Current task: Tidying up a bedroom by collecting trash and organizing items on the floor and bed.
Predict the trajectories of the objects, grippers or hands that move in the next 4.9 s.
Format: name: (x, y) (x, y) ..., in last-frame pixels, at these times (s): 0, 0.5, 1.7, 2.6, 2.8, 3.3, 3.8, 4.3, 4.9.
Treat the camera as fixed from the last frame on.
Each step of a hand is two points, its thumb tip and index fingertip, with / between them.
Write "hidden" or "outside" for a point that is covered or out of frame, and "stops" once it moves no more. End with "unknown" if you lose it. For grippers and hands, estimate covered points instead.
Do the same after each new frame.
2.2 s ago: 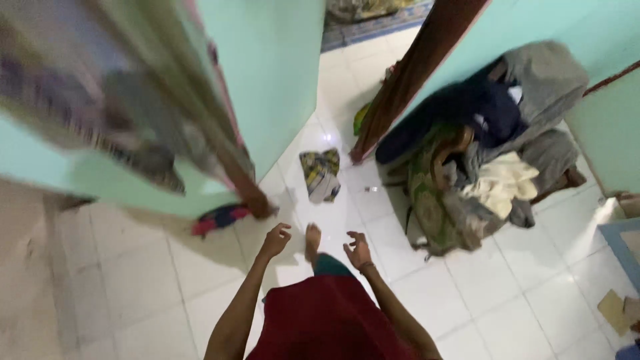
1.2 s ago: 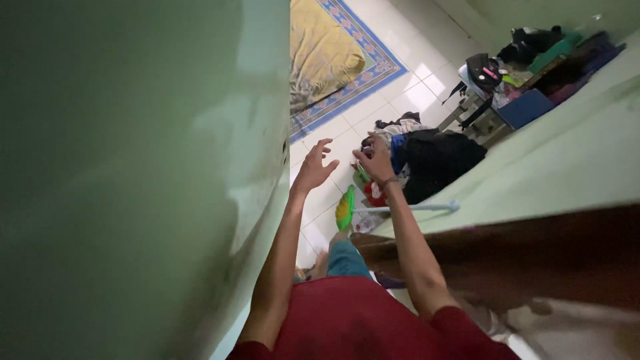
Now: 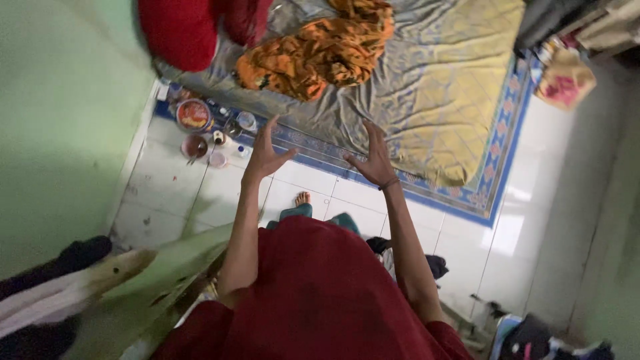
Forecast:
left hand: (297, 152)/(277, 116) (256, 122)/(213, 97) (205, 156)/(157, 153) (196, 130)/(148, 138) (196, 128)/(149, 136) (187, 127)/(145, 131) (177, 148)/(137, 152) (176, 171)/(137, 178) (191, 139)/(155, 138)
right hand: (344, 157)/(365, 119) (324, 88)/(318, 46) (250, 92)/(227, 57) (214, 60)/(179, 31) (210, 59)/(175, 28) (205, 56)/(173, 32) (207, 78)/(180, 56) (203, 98)/(178, 76) (207, 83)/(182, 59)

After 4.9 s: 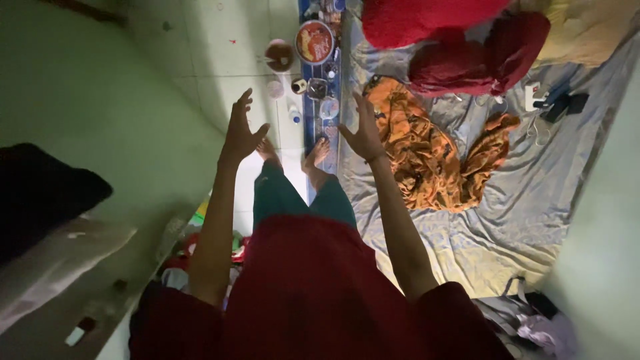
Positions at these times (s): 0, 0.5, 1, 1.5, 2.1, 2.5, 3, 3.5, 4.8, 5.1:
left hand: (268, 128)/(250, 90) (289, 116)/(272, 76) (303, 45)/(294, 5) (316, 21)/outside (319, 12)/outside (315, 6)/outside (317, 8)/outside (309, 7)/outside outside outside
right hand: (338, 125)/(355, 92) (352, 115)/(371, 80) (339, 62)/(356, 38) (329, 20)/(335, 1) (328, 2)/outside outside (333, 8)/outside (332, 12)/outside (331, 16)/(330, 8) (331, 4)/outside

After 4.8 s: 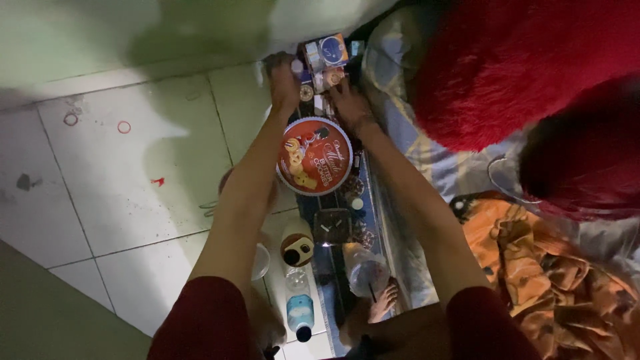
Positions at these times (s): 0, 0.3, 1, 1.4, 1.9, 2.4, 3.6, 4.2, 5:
orange-brown cigarette pack: (333, 77) (336, 72) (331, 32) stops
left hand: (292, 73)/(293, 53) (298, 73)/(286, 51) (302, 63)/(295, 36) (323, 119)/(325, 94) (308, 120)/(306, 93) (295, 119)/(303, 108) (312, 70)/(311, 63) (310, 75)/(314, 66) (310, 73)/(310, 60)
right hand: (336, 102)/(330, 89) (336, 85)/(334, 73) (348, 100)/(350, 98) (357, 122)/(358, 115) (340, 116)/(345, 100) (329, 125)/(331, 107) (337, 69)/(336, 76) (334, 74)/(340, 83) (339, 73)/(345, 85)

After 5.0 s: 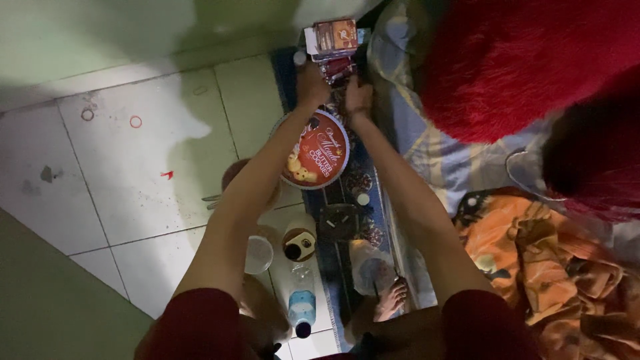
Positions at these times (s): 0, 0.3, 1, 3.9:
round red butter cookie tin: (314, 149) (314, 149) (312, 146) (245, 111)
left hand: (322, 76)/(321, 63) (323, 78)/(321, 70) (292, 141)/(279, 141) (200, 144)/(186, 109)
right hand: (352, 75)/(359, 87) (343, 82)/(340, 68) (334, 105)/(347, 123) (297, 116)/(310, 119)

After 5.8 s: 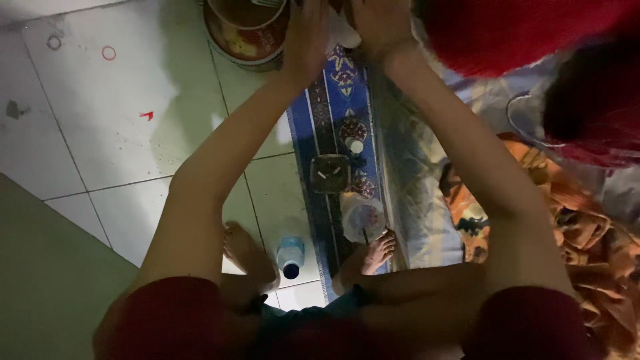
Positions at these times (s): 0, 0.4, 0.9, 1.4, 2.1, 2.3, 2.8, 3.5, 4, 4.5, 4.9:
small translucent plastic cup: (333, 25) (308, 33) (308, 33) (308, 33) (308, 33) (308, 33) (308, 33) (308, 33) (308, 33) hidden hidden
water bottle with blue cap: (290, 257) (290, 257) (290, 257) (290, 257) (290, 235) (296, 142) (294, 65) (290, 68) (265, 75) (254, 87) (283, 96)
square glass ashtray: (330, 173) (330, 173) (330, 173) (330, 173) (330, 173) (330, 173) (330, 173) (320, 182) (319, 145) (310, 51) (308, 30)
small bottle with white cap: (356, 147) (347, 101) (337, 46) (339, 56) (330, 70) stops
left hand: (320, 39)/outside (291, 45)/(305, 7) (235, 71)/(240, 14) (250, 103)/(268, 63) (296, 228)/(306, 214) (308, 159)/(313, 133) (308, 69)/(300, 39) (301, 78)/(297, 39) (280, 71)/(273, 40) (261, 91)/(256, 64) (296, 106)/(289, 83)

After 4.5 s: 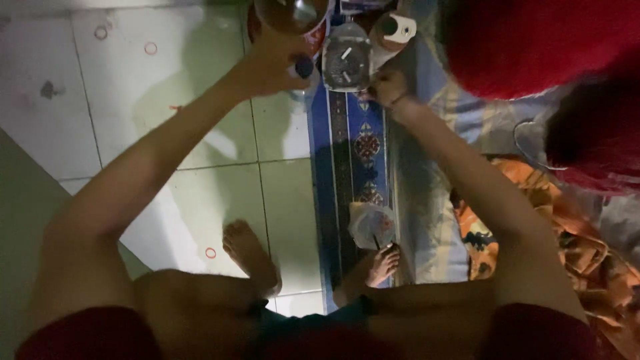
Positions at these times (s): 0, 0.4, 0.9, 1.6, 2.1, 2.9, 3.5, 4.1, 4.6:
water bottle with blue cap: (303, 80) (327, 92) (354, 81) (378, 42) hidden hidden hidden hidden hidden
square glass ashtray: (347, 60) (350, 40) (350, 40) (350, 40) hidden hidden hidden hidden hidden
left hand: (309, 84)/(308, 59) (338, 101)/(333, 80) (363, 89)/(362, 57) (355, 140)/(303, 7) unknown
right hand: (372, 78)/(367, 79) (370, 60)/(364, 64) (393, 64)/(386, 73) (432, 82)/outside unknown

